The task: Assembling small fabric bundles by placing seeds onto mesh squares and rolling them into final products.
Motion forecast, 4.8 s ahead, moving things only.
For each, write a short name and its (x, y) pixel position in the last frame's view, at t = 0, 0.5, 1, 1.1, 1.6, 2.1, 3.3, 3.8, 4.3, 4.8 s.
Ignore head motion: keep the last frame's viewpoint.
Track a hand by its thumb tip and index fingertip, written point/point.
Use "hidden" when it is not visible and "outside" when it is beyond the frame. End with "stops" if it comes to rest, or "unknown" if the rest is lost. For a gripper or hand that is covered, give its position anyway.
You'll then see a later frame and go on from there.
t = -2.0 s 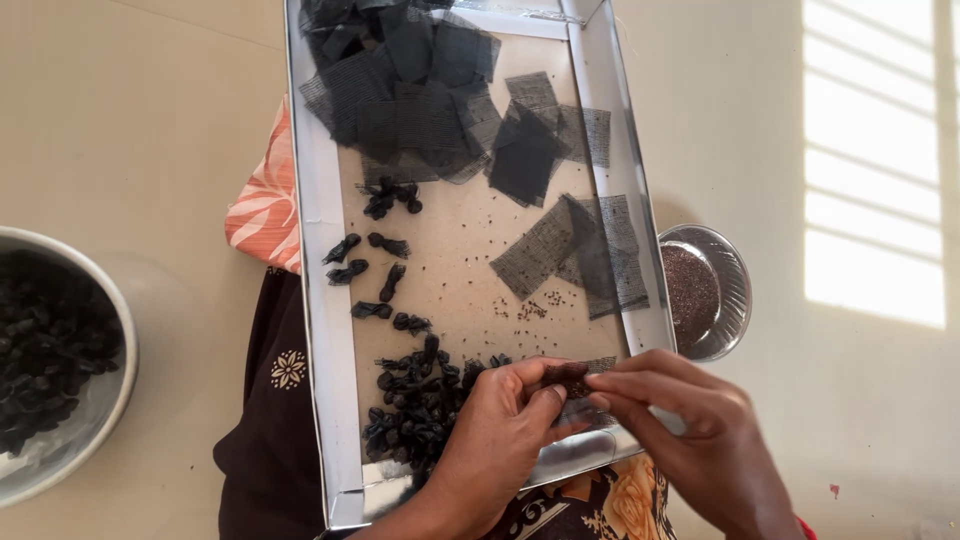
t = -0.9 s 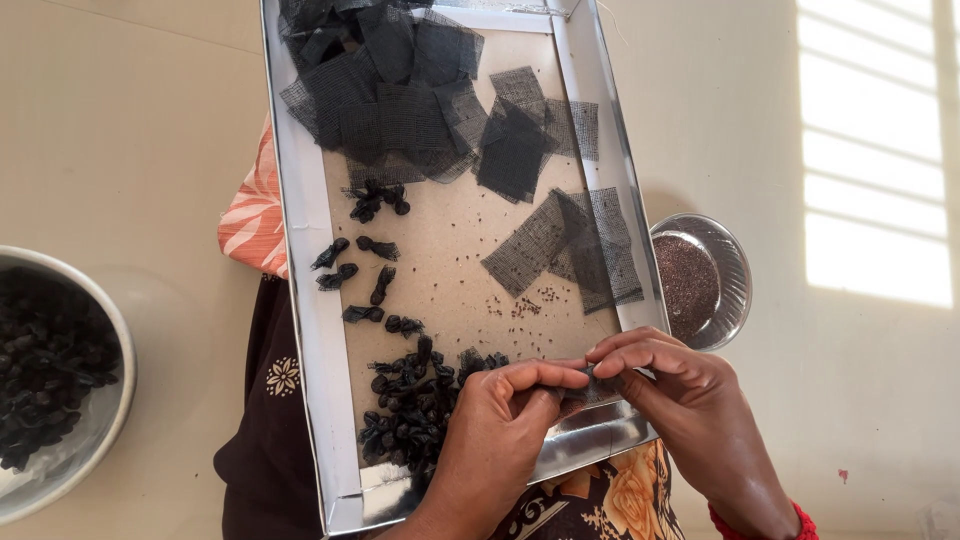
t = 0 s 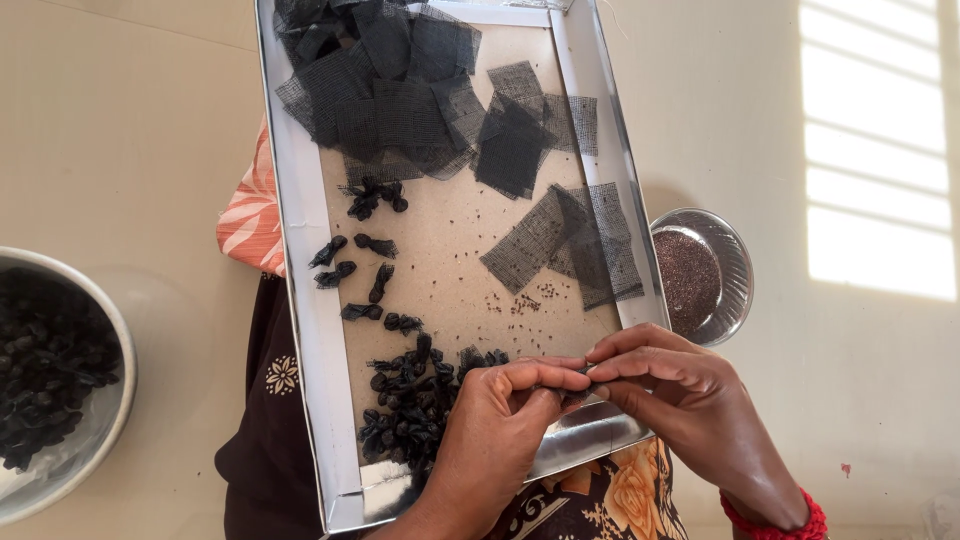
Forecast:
black mesh square for a seed bundle: (582, 390) (587, 376) (586, 386) (587, 389) (609, 374) (599, 391) (601, 393) (603, 398) (632, 400) (618, 400)
left hand: (566, 383)/(591, 385) (592, 401)/(590, 381) (582, 396)/(582, 381) (580, 394)/(577, 389) (576, 371)/(579, 352) (586, 392)/(596, 383) (590, 402)/(598, 398) (590, 407)/(600, 406) (618, 421)/(623, 399) (603, 414)/(605, 408)
right hand: (607, 394)/(591, 373) (627, 376)/(615, 360) (604, 393)/(590, 381) (598, 392)/(590, 379) (630, 382)/(611, 368) (614, 391)/(596, 378) (611, 412)/(605, 396) (614, 412)/(607, 400) (645, 411)/(646, 394) (629, 413)/(629, 397)

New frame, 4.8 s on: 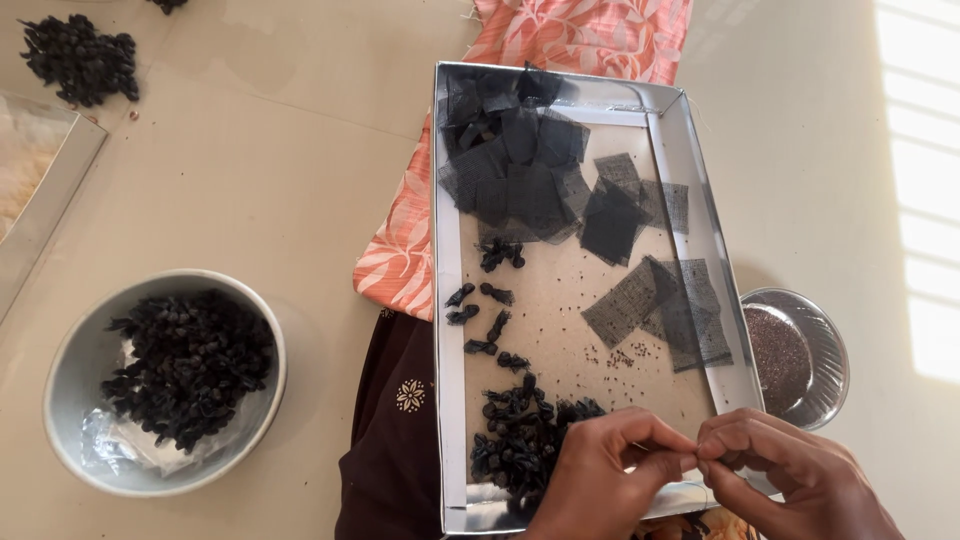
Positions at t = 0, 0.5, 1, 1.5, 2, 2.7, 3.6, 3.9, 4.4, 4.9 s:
black mesh square for a seed bundle: (696, 456) (699, 442) (690, 449) (669, 398) (643, 400) (650, 401) (477, 318) (469, 310) stops
left hand: (688, 462)/(689, 458) (670, 433)/(684, 416) (682, 458)/(682, 455) (646, 437)/(645, 404) (635, 428)/(637, 402) (634, 428)/(640, 410) (678, 494)/(692, 479) (683, 495)/(702, 503) (678, 496)/(698, 502) (641, 435)/(649, 427)
right hand: (709, 469)/(709, 453) (719, 447)/(714, 438) (703, 462)/(698, 448) (673, 410)/(683, 393) (639, 408)/(649, 372) (657, 418)/(656, 400) (499, 346)/(487, 326) (697, 287)/(683, 269) (629, 258)/(625, 242) (671, 369)/(663, 337)

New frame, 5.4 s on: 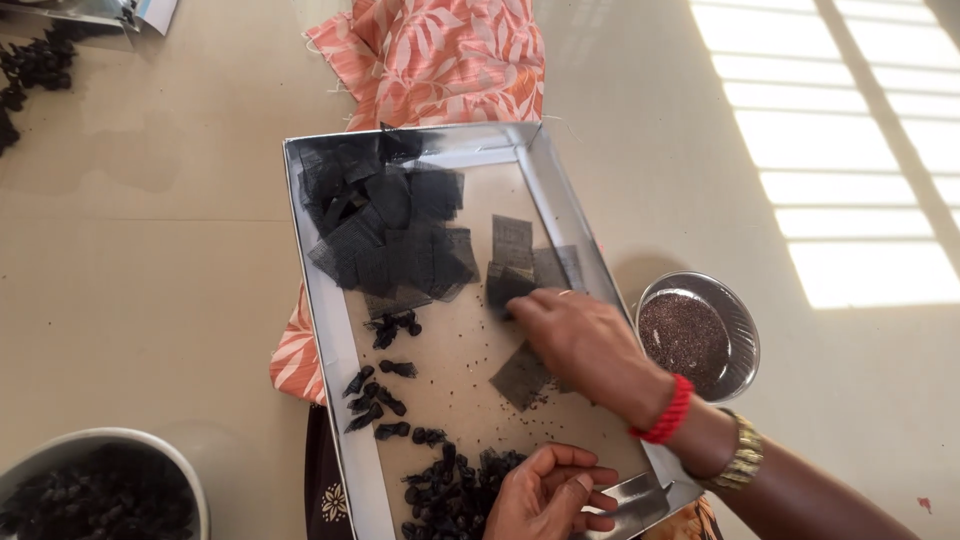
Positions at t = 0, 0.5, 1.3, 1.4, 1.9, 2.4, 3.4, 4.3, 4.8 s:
black mesh square for a seed bundle: hidden hidden hidden hidden hidden hidden (567, 417) (577, 466) (582, 470)
small stack of black mesh squares: (510, 291) (532, 380) (513, 385) (521, 364) (529, 380) (543, 370) (543, 370) hidden hidden
left hand: (584, 472)/(592, 464) (573, 455)/(589, 474) (578, 458)/(591, 476) (576, 458)/(590, 476) (569, 453)/(585, 462) (575, 454)/(588, 462) (547, 428)/(559, 429) (555, 452)/(574, 441) (563, 462)/(574, 432)
right hand: (537, 324)/(518, 304) (612, 419)/(600, 377) (531, 374)/(539, 362) (543, 365)/(557, 365) (573, 357)/(570, 357) (540, 337)/(536, 310) (597, 406)/(586, 397) (670, 372)/(670, 357) (675, 368)/(670, 358)

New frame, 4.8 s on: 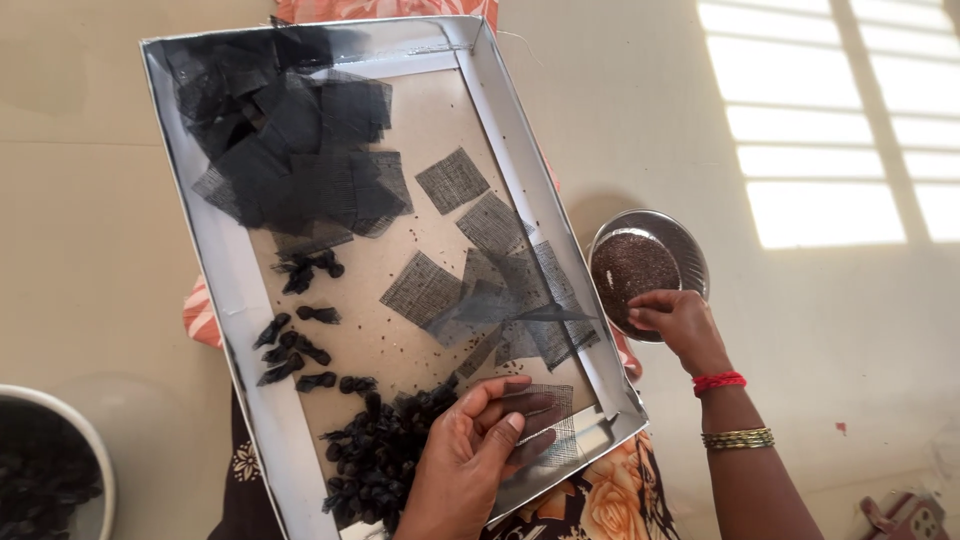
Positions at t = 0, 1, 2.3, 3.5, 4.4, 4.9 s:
black mesh square for a seed bundle: (538, 420) (538, 417) (545, 401) (539, 410) (550, 395) (563, 406)
left hand: (518, 413)/(531, 381) (523, 408)/(547, 393) (529, 407)/(544, 392) (521, 402)/(537, 399) (552, 417)/(547, 384) (541, 426)/(548, 411)
right hand: (638, 314)/(633, 304) (569, 421)/(541, 397) (568, 401)/(559, 356) (566, 415)/(551, 404) (584, 393)/(568, 383) (558, 424)/(537, 393)

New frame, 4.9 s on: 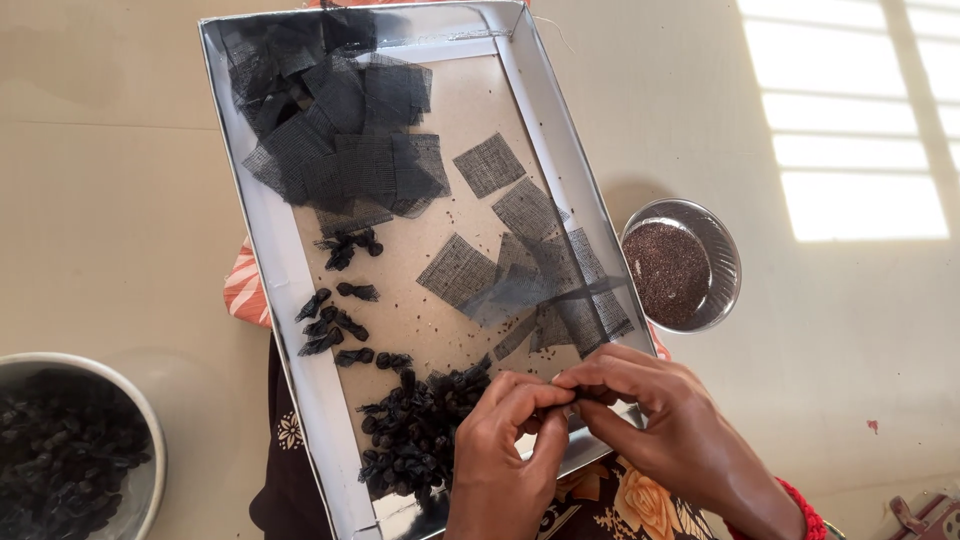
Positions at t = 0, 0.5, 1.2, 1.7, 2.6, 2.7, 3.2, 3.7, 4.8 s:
black mesh square for a seed bundle: (582, 395) (592, 397) (587, 391) (591, 398) (585, 399) (589, 402) (589, 415) (596, 429) (605, 418)
left hand: (559, 414)/(567, 399) (576, 410)/(572, 394) (569, 407)/(574, 388) (573, 411)/(577, 391) (582, 415)/(588, 397) (586, 417)/(591, 398) (583, 428)/(579, 426) (590, 433)/(592, 430) (596, 442)/(601, 430)
right hand: (577, 412)/(556, 381) (599, 398)/(578, 386) (598, 396)/(574, 389) (602, 414)/(585, 392) (606, 412)/(588, 398) (612, 404)/(598, 391) (609, 417)/(603, 420) (606, 461)/(609, 437) (628, 423)/(616, 420)

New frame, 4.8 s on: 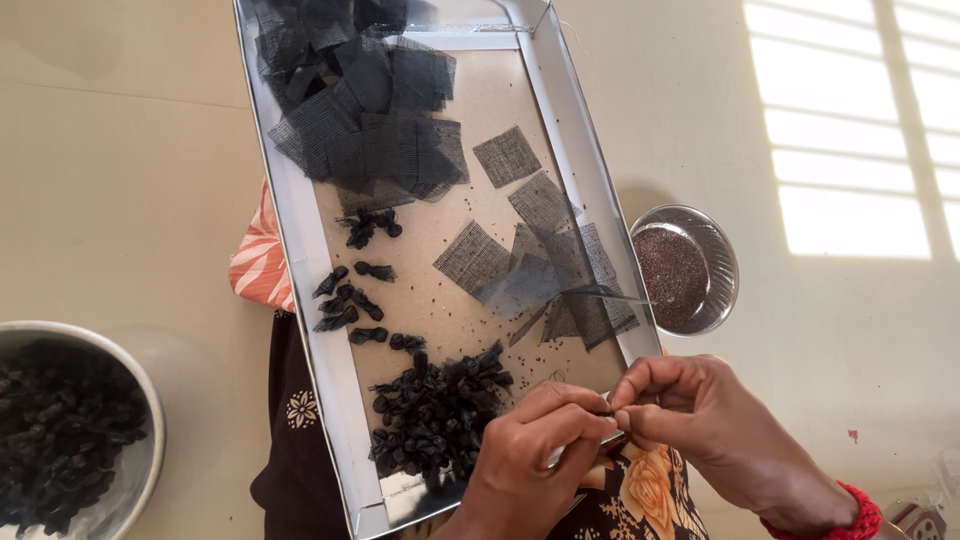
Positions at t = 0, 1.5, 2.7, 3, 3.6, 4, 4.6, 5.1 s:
black mesh square for a seed bundle: (610, 413) (602, 408) (402, 309) stops
black mesh square for a seed bundle: hidden hidden (527, 285) (546, 261) (574, 370) (557, 376) (564, 380) (572, 384)
left hand: (601, 435)/(606, 424) (605, 424)/(602, 395) (597, 425)/(610, 421) (596, 423)/(604, 421) (563, 380)/(566, 356) (544, 382)/(562, 375) (544, 382)/(566, 373) (546, 383)/(572, 379)
right hand: (630, 420)/(618, 416) (622, 416)/(620, 413) (561, 307)/(548, 292) (584, 263)/(580, 258) (618, 363)/(603, 364) (672, 296)/(671, 286) (651, 305)/(645, 295) (698, 300)/(686, 296)

